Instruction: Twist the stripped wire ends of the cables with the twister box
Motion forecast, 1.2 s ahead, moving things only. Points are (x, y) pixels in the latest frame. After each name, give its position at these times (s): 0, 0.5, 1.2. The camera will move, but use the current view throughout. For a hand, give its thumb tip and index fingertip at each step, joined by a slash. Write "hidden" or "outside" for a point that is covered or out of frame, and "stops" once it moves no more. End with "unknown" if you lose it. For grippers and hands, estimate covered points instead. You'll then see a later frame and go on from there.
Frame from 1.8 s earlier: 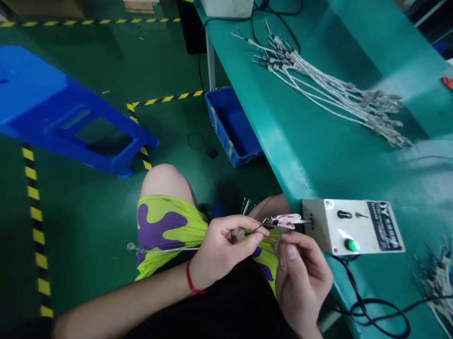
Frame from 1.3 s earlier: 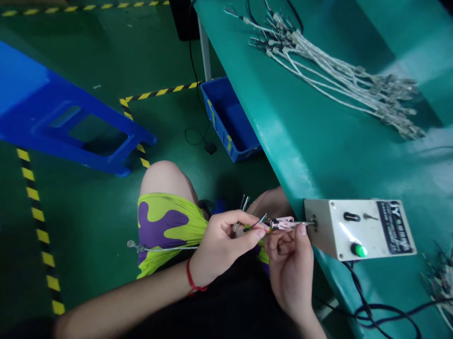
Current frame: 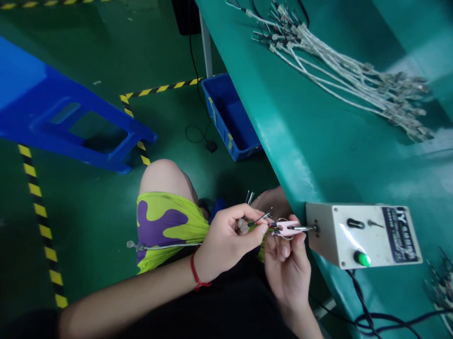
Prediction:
right hand: (299, 230)/(291, 216) (299, 232)/(292, 217) (311, 276)/(333, 256)

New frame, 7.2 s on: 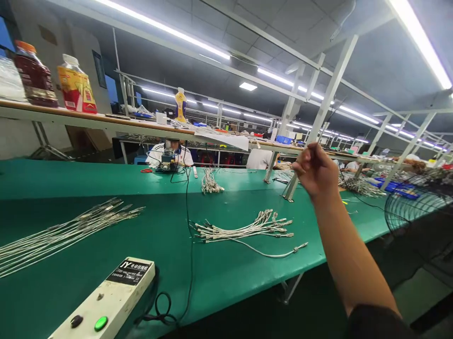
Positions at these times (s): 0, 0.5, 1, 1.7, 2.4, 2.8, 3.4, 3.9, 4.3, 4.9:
white cable with stripped wire ends: (303, 162) (152, 333) hidden hidden outside outside outside outside outside outside
right hand: (316, 144)/(307, 147) (193, 259)/(185, 264) outside outside outside outside outside outside outside outside

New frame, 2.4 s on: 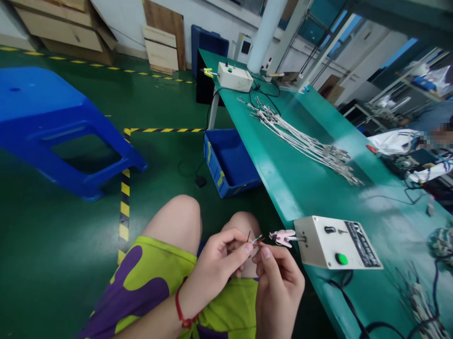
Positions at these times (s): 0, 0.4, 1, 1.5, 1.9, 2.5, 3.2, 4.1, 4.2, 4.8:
white cable with stripped wire ends: (225, 268) (237, 247) (240, 248) (242, 245) (240, 241) (243, 235) (247, 235) (245, 238) (246, 239) (245, 255)
left hand: (256, 244)/(252, 252) (260, 240)/(256, 245) (265, 246)/(261, 248) (267, 246)/(262, 247) (262, 237)/(257, 240) (266, 231)/(266, 232) (266, 235)/(263, 239) (265, 235)/(260, 243) (265, 235)/(260, 243) (268, 252)/(260, 262)
right hand: (264, 250)/(260, 252) (263, 246)/(259, 250) (273, 254)/(272, 249) (273, 249)/(270, 247) (290, 241)/(274, 241) (293, 240)/(285, 230) (294, 241)/(286, 232) (321, 272)/(349, 268) (323, 268)/(347, 264) (278, 268)/(277, 259)

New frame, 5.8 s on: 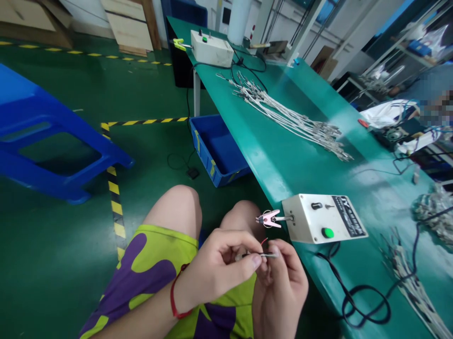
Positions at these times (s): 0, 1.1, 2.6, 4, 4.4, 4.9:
white cable with stripped wire ends: (234, 259) (163, 285) (184, 244) (173, 265) stops
left hand: (263, 257)/(266, 265) (245, 224)/(245, 230) (254, 216)/(252, 218) (254, 241)/(250, 245) (259, 260)/(260, 259) (256, 247)/(254, 250)
right hand: (273, 249)/(273, 247) (287, 228)/(263, 230) (279, 220)/(272, 210) (258, 245)/(258, 242) (259, 240)/(263, 249) (261, 253)/(264, 248)

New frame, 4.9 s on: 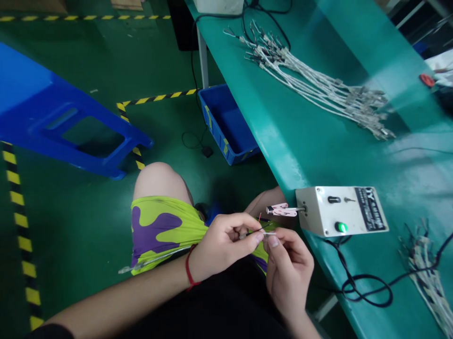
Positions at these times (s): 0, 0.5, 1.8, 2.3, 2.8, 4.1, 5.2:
white cable with stripped wire ends: (193, 246) (191, 237) (198, 232) (199, 230) (196, 240) (192, 240) (195, 229)
left hand: (264, 237)/(262, 238) (259, 206)/(259, 208) (265, 210)/(260, 210) (265, 209)/(261, 211) (262, 220)/(259, 221) (260, 211)/(258, 210) (259, 208)/(265, 209)
right hand: (270, 240)/(272, 236) (294, 211)/(279, 212) (293, 208)/(282, 201) (325, 241)/(356, 234) (272, 237)/(275, 227) (298, 214)/(276, 217) (292, 218)/(280, 226)

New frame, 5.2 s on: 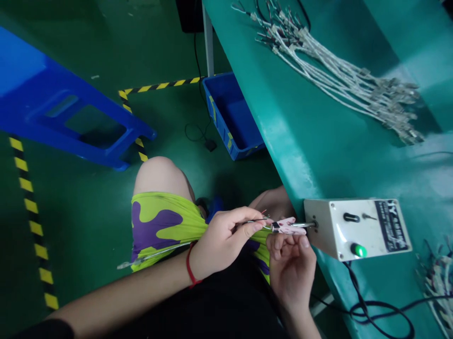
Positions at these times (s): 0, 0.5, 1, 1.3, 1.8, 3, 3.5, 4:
white cable with stripped wire ends: (191, 242) (193, 238) (187, 252) (191, 249) (193, 248) (196, 244) (194, 245) (189, 258)
left hand: (263, 222)/(270, 222) (257, 239)/(271, 243) (260, 225)/(264, 220) (267, 228)/(268, 224) (270, 227)/(270, 224) (268, 230)/(273, 228) (266, 230)/(270, 228) (263, 248)/(266, 250)
right hand: (300, 233)/(285, 241) (274, 237)/(268, 249) (299, 234)/(284, 248) (303, 231)/(290, 235) (300, 228)/(290, 218) (320, 268)/(342, 257) (344, 267)/(367, 253) (273, 254)/(272, 245)

